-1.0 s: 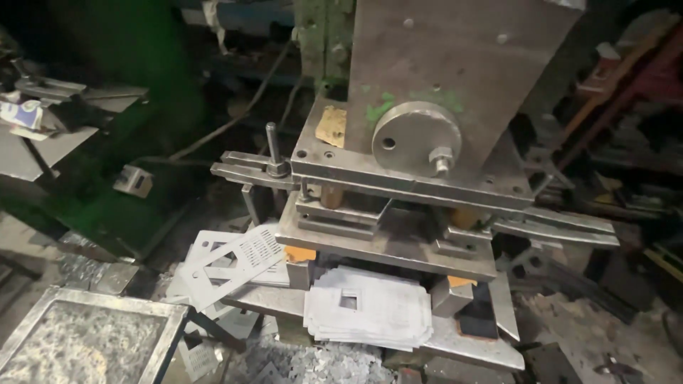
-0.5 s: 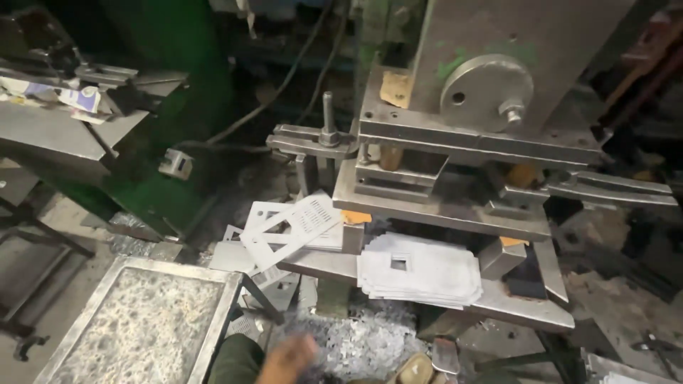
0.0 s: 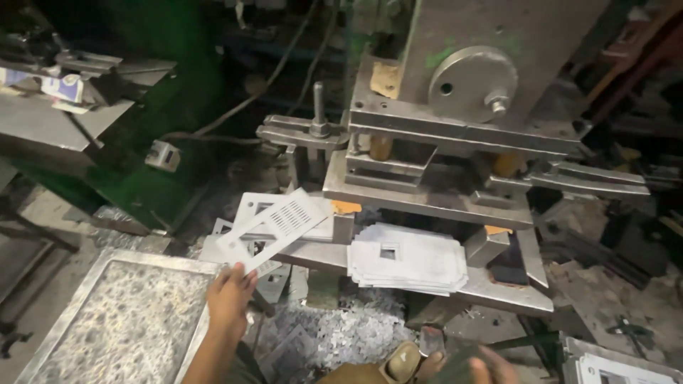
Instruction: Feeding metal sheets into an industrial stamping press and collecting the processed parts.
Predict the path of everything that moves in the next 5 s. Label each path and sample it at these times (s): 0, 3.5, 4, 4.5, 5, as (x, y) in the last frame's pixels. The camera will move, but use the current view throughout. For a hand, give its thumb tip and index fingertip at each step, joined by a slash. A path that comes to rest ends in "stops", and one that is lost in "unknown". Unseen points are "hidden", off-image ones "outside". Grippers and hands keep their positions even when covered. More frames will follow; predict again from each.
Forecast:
slotted metal sheet with window: (274, 229) (295, 221) (295, 221) (272, 227) (266, 227)
right hand: (477, 360)/(478, 347) (348, 377)/(343, 358) unknown

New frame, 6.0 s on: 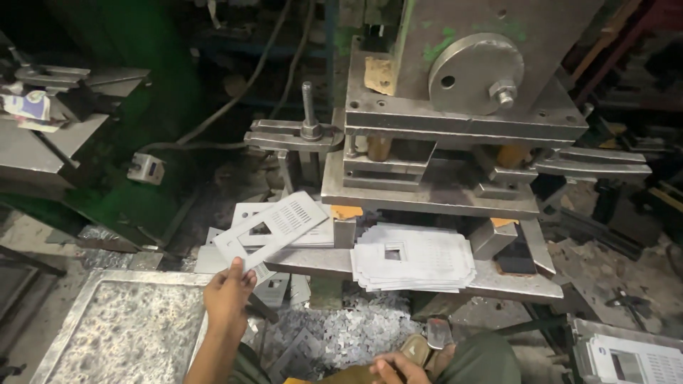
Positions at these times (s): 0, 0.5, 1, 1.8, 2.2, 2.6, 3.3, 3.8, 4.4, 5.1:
slotted metal sheet with window: (271, 231) (250, 250) (442, 181) (448, 163) (451, 165) (445, 164) (417, 256) stops
slotted metal sheet with window: hidden (311, 224) (311, 224) (311, 224) (293, 240) (266, 253) (278, 241) (449, 183) (448, 169) (463, 158)
left hand: (235, 261)/(242, 269) (195, 283)/(208, 276) (367, 204)/(386, 207) (226, 280)/(238, 287) (224, 280)/(226, 280) (202, 290)/(210, 288) (204, 284)/(211, 276) (364, 211)/(376, 211) (289, 275)/(300, 272) (262, 295)/(268, 296)
right hand: (381, 362)/(377, 360) (376, 335)/(366, 337) (446, 194)/(437, 199) (439, 176)/(435, 179) (441, 179)/(439, 177) (442, 175)/(435, 178) (431, 281)/(422, 294) (438, 200)/(426, 202) (439, 174)/(440, 180) (451, 173)/(446, 172)

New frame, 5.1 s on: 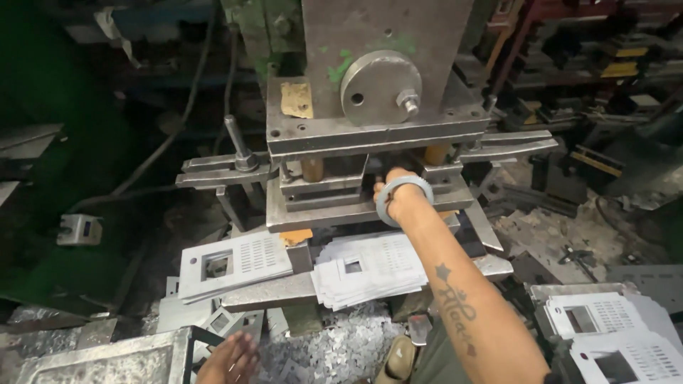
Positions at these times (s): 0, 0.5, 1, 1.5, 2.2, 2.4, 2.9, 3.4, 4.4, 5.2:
slotted metal sheet with window: (384, 164) (381, 163) (382, 165) (380, 169) (365, 270) (365, 270) (365, 270) (365, 270) (365, 270) hidden
slotted metal sheet with window: (234, 263) (234, 263) (210, 281) (199, 303) (363, 227) (381, 189) (380, 170) (382, 165) (373, 190) (370, 265)
slotted metal sheet with window: hidden hidden (234, 266) (234, 266) (234, 266) (234, 266) (234, 266) (234, 266) (196, 300) (382, 208)
left hand: (229, 340)/(237, 338) (173, 296)/(169, 307) (150, 314)/(155, 316) (141, 349)/(151, 343) (291, 253)/(304, 251) (316, 224)/(329, 221) (246, 312)/(258, 307) (179, 297)/(171, 304) (141, 344)/(147, 342) (313, 228)/(326, 225)
right hand: (386, 177)/(381, 177) (377, 181)/(375, 179) (378, 182)/(374, 180) (379, 182)/(376, 187) (370, 270)/(364, 278) (384, 196)/(373, 205) (385, 184)/(379, 181) (378, 183)/(373, 181) (394, 202)/(389, 206) (392, 228)/(382, 233)

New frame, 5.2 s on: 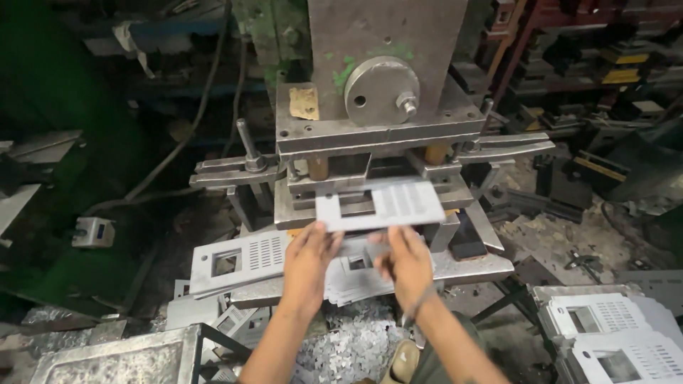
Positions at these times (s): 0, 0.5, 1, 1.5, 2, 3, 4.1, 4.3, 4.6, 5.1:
slotted metal sheet with window: (380, 206) (382, 163) (385, 168) (390, 169) (386, 167) (383, 171) (368, 265) stops
slotted metal sheet with window: (241, 261) (241, 261) (241, 261) (241, 261) (240, 264) (208, 294) (366, 215) (378, 191) (381, 165) (383, 167)
left hand: (316, 229)/(328, 226) (278, 307)/(287, 305) (197, 328)/(202, 329) (167, 326)/(170, 327) (186, 291)/(185, 298) (154, 340)/(165, 340) (302, 239)/(315, 237) (322, 217)/(333, 214) (285, 298)/(295, 296) (174, 357)/(193, 357)
right hand: (393, 229)/(383, 234) (382, 183)/(376, 177) (382, 183)/(378, 179) (386, 188)/(380, 181) (380, 185)/(374, 181) (383, 184)/(374, 180) (386, 255)/(378, 253) (385, 211)/(374, 215) (376, 187)/(370, 188) (383, 186)/(376, 182)

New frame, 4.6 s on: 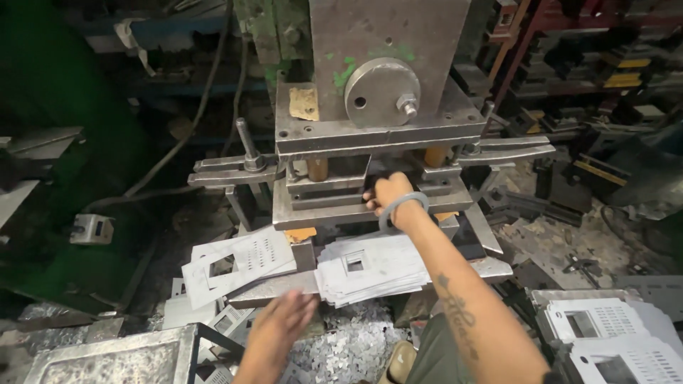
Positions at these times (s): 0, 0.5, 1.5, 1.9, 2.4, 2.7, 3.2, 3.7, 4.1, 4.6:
slotted metal sheet with window: (386, 165) (389, 167) (391, 172) (385, 254) (372, 263) stops
slotted metal sheet with window: (237, 266) (237, 266) (231, 280) (243, 268) (388, 186) (389, 163) (387, 167) (387, 165) (389, 170) (374, 215)
slotted metal sheet with window: hidden hidden (231, 250) (231, 250) (231, 250) (231, 250) (231, 250) (239, 258) (224, 278) hidden
left hand: (287, 295)/(297, 293) (174, 351)/(193, 351) (179, 327)/(186, 326) (181, 319)/(192, 313) (325, 221)/(340, 220) (297, 264)/(313, 265) (179, 305)/(185, 307) (176, 286)/(179, 293) (169, 318)/(179, 322) unknown
right hand: (381, 187)/(374, 187) (388, 186)/(381, 182) (388, 182)/(384, 183) (410, 277)/(402, 285) (390, 203)/(378, 207) (383, 177)/(376, 181) (382, 185)/(375, 183) (383, 184)/(375, 180) (383, 181)/(377, 178) (402, 232)/(397, 237)

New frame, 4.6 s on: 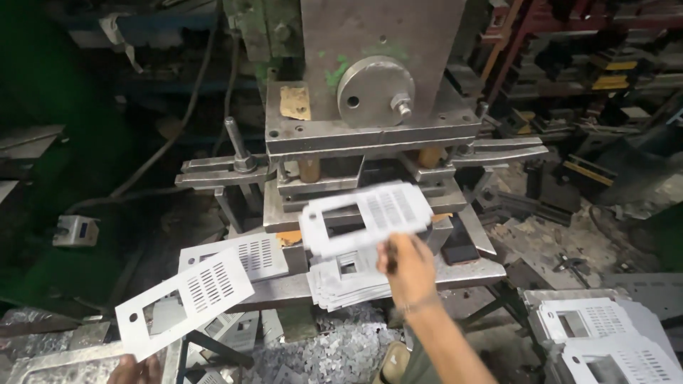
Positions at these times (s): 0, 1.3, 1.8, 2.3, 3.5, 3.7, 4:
slotted metal sheet with window: (366, 218) (362, 269) (362, 269) (362, 269) hidden hidden hidden
slotted metal sheet with window: hidden (376, 169) (372, 170) (373, 169) (356, 273) stops
slotted metal sheet with window: (243, 256) (243, 256) (243, 256) (221, 266) (242, 269) (336, 238) (371, 186)
right hand: (394, 234)/(389, 239) (382, 185)/(375, 177) (378, 189)/(372, 181) (375, 189)/(367, 182) (399, 290)/(394, 298) (384, 276)/(376, 280) (382, 195)/(374, 199)

